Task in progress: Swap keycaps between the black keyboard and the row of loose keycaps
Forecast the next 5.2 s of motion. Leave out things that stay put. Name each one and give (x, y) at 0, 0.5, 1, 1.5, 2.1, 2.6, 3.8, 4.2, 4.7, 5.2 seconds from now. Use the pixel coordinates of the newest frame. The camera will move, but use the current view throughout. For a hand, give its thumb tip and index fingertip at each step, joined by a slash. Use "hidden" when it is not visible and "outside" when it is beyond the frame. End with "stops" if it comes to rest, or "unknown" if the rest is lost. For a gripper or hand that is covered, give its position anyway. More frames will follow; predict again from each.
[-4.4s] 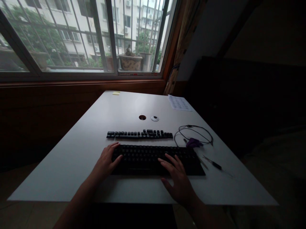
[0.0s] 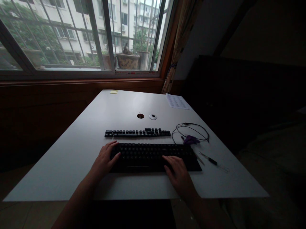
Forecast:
black keycap: hidden hidden hidden hidden (160, 158) (155, 154) (141, 156) (140, 154) (138, 152) (140, 155)
purple cloth: (191, 140) (191, 140) (191, 140) (191, 140) (191, 140) (191, 140) (191, 140) (191, 141) (188, 140) (147, 164)
left hand: (118, 153)/(119, 144) (118, 153)/(119, 144) (118, 153)/(118, 144) (118, 153)/(118, 144) (118, 153)/(118, 144) (124, 152)/(127, 150) (141, 156)/(141, 156) (139, 154)/(137, 153) (138, 152)/(136, 151) (140, 156)/(139, 155)
right hand: (166, 167)/(163, 157) (166, 168)/(163, 158) (166, 168)/(164, 159) (164, 165)/(163, 156) (161, 158)/(160, 156) (158, 157)/(157, 153) (162, 153)/(159, 150) (185, 141)/(181, 140) (183, 139)/(180, 137) (148, 156)/(145, 156)

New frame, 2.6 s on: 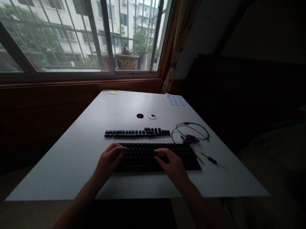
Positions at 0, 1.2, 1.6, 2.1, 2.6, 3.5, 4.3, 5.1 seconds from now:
black keycap: (155, 154) (141, 156) (140, 154) (138, 152) (140, 155) (141, 156) hidden (138, 156)
purple cloth: (190, 139) (190, 139) (190, 140) (188, 139) (146, 164) (145, 166) (144, 163) (144, 160)
left hand: (124, 152)/(127, 150) (140, 155)/(140, 156) (138, 154)/(137, 153) (137, 151)/(136, 151) (139, 156)/(139, 154) (140, 157)/(139, 156) (140, 157)/(139, 156) (138, 157)/(137, 156)
right hand: (157, 157)/(156, 153) (161, 153)/(158, 149) (185, 141)/(181, 139) (182, 138)/(180, 137) (147, 156)/(144, 155) (146, 161)/(142, 158) (145, 160)/(141, 156) (149, 159)/(147, 155)

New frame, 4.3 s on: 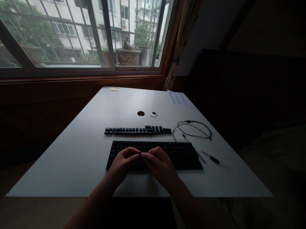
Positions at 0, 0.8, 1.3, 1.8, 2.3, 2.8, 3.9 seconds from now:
black keycap: hidden (139, 154) (139, 155) (140, 156) (140, 156) (136, 154) (145, 165)
purple cloth: (144, 162) (145, 159) (144, 160) (146, 166) (144, 161) (153, 169) (194, 140)
left hand: (140, 156)/(139, 154) (138, 156)/(137, 154) (139, 157)/(138, 155) (139, 157)/(138, 156) (139, 157)/(138, 155) (136, 155)/(134, 154) (144, 165)/(140, 164)
right hand: (145, 159)/(141, 155) (149, 157)/(147, 153) (143, 160)/(140, 156) (144, 162)/(141, 161) (144, 161)/(142, 157) (151, 159)/(148, 158) (147, 169)/(145, 163)

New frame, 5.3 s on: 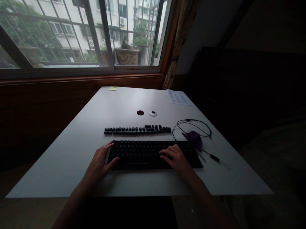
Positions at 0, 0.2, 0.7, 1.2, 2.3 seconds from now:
right hand: (161, 156)/(160, 154) (161, 156)/(159, 154) (163, 161)/(161, 151) (161, 165)/(159, 155) (164, 167)/(162, 156)

